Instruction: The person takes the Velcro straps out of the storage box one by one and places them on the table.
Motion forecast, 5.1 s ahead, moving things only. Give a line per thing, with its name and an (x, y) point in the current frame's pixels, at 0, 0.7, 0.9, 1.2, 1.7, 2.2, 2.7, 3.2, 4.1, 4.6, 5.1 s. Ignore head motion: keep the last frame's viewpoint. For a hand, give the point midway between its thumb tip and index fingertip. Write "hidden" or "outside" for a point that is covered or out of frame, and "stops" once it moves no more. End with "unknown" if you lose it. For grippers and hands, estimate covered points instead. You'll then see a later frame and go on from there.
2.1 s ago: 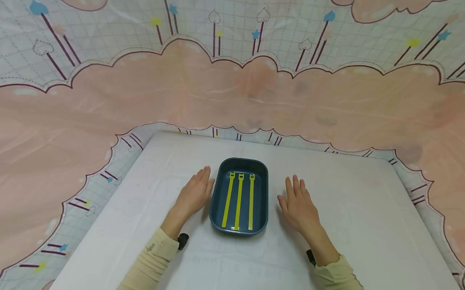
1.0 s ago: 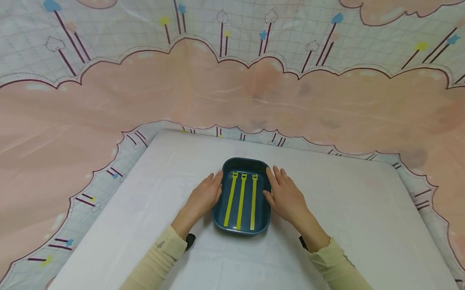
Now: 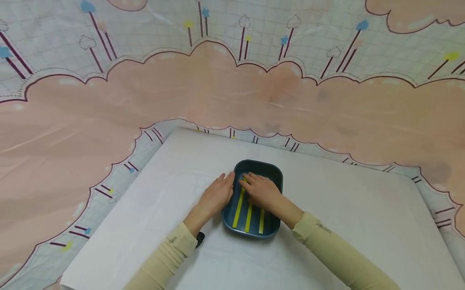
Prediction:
yellow Velcro strap: (240, 203) (235, 200) (234, 199) (233, 198) (234, 197) (233, 197) (237, 193) (247, 187) (285, 182) (301, 186) (307, 191)
right hand: (238, 190) (232, 188) (231, 188) (231, 190) (230, 190) (233, 186) (236, 182) (248, 177) (285, 176) (298, 184) (300, 194)

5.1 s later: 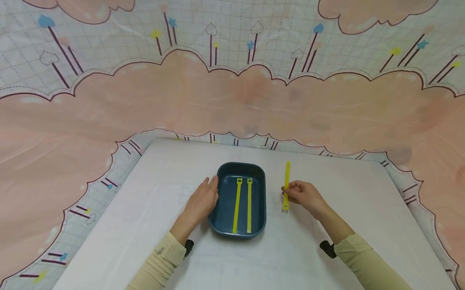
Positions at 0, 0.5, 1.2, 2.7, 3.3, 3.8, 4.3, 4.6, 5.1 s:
yellow Velcro strap: (286, 186) (287, 193) (282, 200) (276, 200) stops
right hand: (280, 190) (279, 200) (275, 204) (269, 176) (261, 174) (258, 175) (250, 176) (244, 181) (234, 189)

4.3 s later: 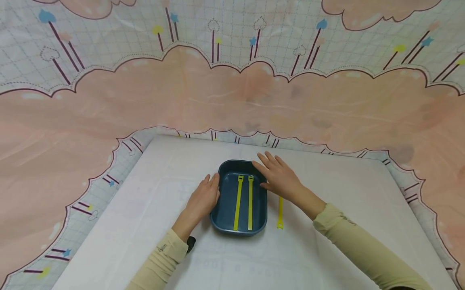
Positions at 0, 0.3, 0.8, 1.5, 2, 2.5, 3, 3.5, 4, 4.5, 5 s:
yellow Velcro strap: (238, 203) (238, 203) (238, 203) (238, 203) (229, 201) (223, 200) (222, 200) (225, 201) (226, 198) (228, 196) (236, 186)
right hand: (252, 174) (246, 179) (235, 187) (228, 192) (222, 190) (218, 191) (218, 193) (220, 191) (219, 190) (225, 188) (233, 182)

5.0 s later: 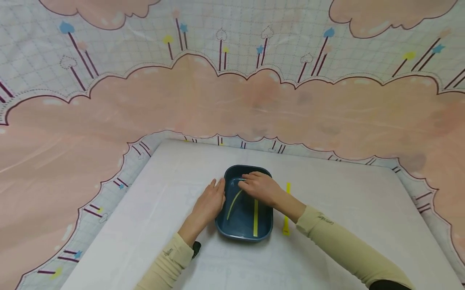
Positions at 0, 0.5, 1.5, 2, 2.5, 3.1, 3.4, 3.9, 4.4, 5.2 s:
yellow Velcro strap: (241, 191) (252, 184) (285, 177) (298, 178) (303, 184) (307, 198) (306, 202) (305, 205) (307, 208) (311, 214)
right hand: (239, 187) (250, 183) (282, 179) (293, 182) (297, 192) (302, 204) (300, 208) (299, 212) (303, 214) (293, 185)

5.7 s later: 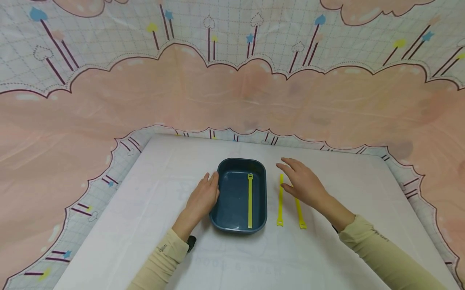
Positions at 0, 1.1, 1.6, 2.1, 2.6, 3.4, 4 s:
yellow Velcro strap: (250, 201) (250, 201) (250, 201) (250, 201) (250, 202) (236, 199) (234, 198)
right hand: (274, 176) (256, 182) (249, 184) (243, 190) (240, 195) (227, 196) (223, 196)

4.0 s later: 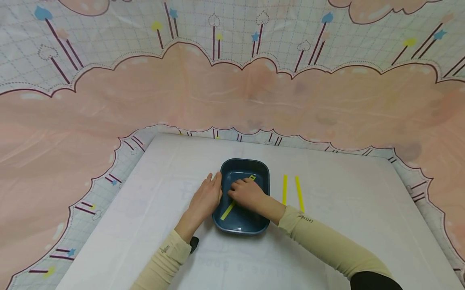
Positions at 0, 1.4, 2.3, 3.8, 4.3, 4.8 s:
yellow Velcro strap: (237, 198) (241, 195) (258, 180) (316, 193) (314, 202) (314, 204)
right hand: (227, 196) (231, 195) (254, 182) (306, 188) (306, 197) (307, 198)

